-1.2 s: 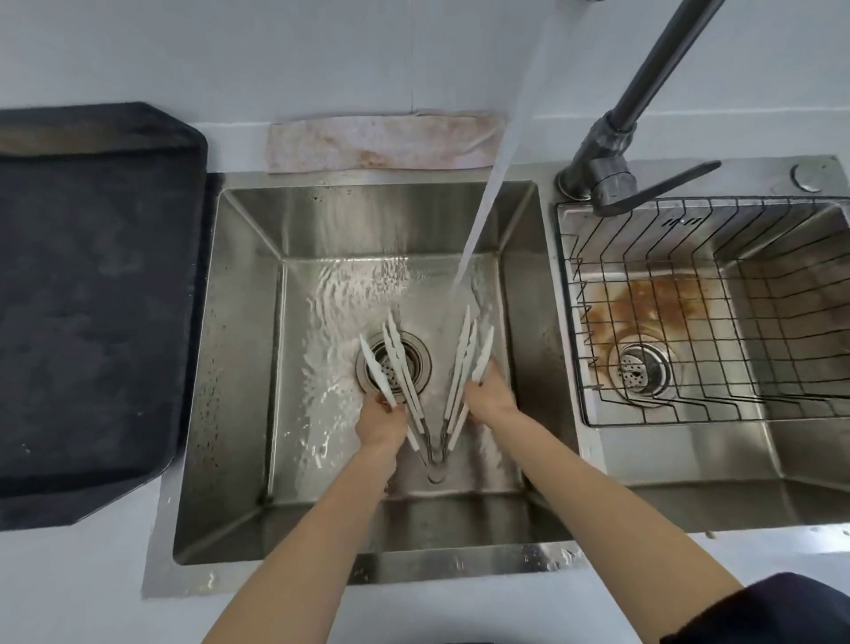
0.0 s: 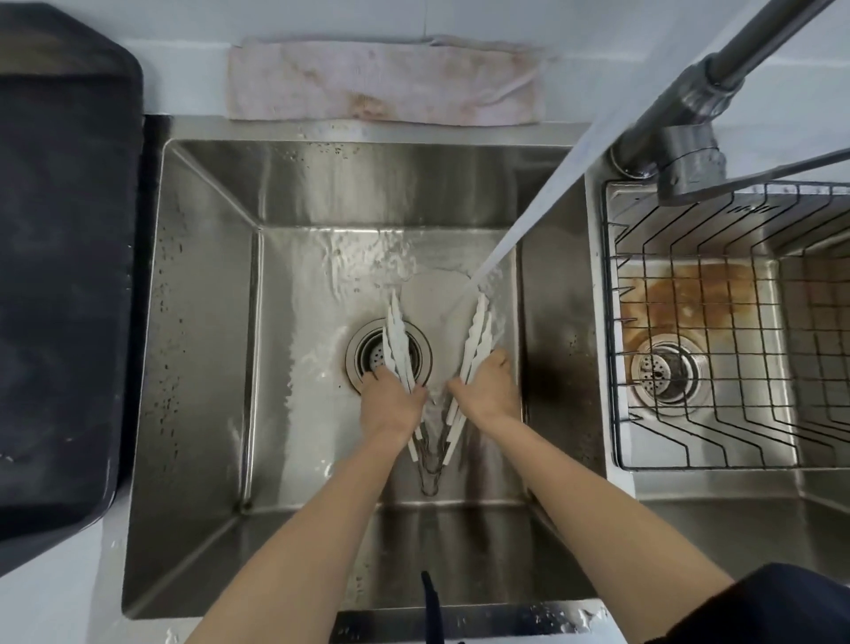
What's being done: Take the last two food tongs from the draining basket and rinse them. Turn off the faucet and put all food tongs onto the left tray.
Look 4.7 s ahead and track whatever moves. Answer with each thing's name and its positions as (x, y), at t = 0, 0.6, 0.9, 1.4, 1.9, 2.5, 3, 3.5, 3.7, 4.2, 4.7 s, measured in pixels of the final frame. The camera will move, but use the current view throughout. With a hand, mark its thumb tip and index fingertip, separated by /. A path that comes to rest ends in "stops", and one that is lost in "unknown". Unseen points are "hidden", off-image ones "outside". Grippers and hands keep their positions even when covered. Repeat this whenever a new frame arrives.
bunch of white food tongs: (433, 388) (423, 335) (429, 330) (422, 328) (470, 350) (531, 334) (476, 306) (464, 316) (465, 303) (471, 316) (456, 332)
dark metal faucet lever: (768, 177) (768, 177) (768, 177) (768, 177) (768, 177) (768, 177) (768, 177) (768, 177) (768, 177) (769, 175) (788, 165)
left hand: (420, 381)/(384, 370) (410, 327)/(403, 319) (402, 276)/(397, 306) (387, 266)/(384, 301) (463, 282)/(445, 245) (586, 207)/(559, 187) (412, 229)/(414, 217) (433, 269)/(430, 235) (419, 245)/(414, 210) (432, 260)/(431, 222) (420, 274)/(417, 239)
right hand: (452, 376)/(489, 355) (445, 325)/(456, 315) (461, 252)/(460, 268) (472, 192)/(449, 211) (542, 281)/(565, 267) (600, 257)/(614, 218) (494, 126)/(499, 132) (559, 139)/(539, 174) (652, 150)/(597, 169) (838, 142)/(777, 145) (596, 208)/(631, 201)

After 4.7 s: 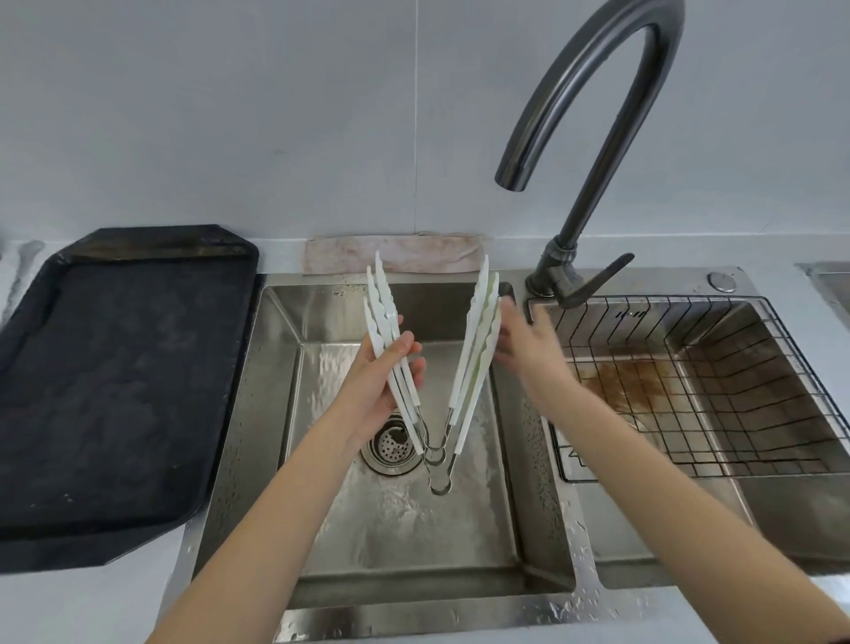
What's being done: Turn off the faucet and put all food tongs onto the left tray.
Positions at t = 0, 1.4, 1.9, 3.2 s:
bunch of white food tongs: (434, 368) (386, 393) (224, 352) (174, 336)
left hand: (413, 334)/(411, 318) (357, 369)/(358, 356) (182, 309)/(188, 305) (154, 331)/(133, 299)
right hand: (498, 299)/(530, 302) (410, 367)/(411, 372) (242, 326)/(248, 335) (198, 321)/(205, 287)

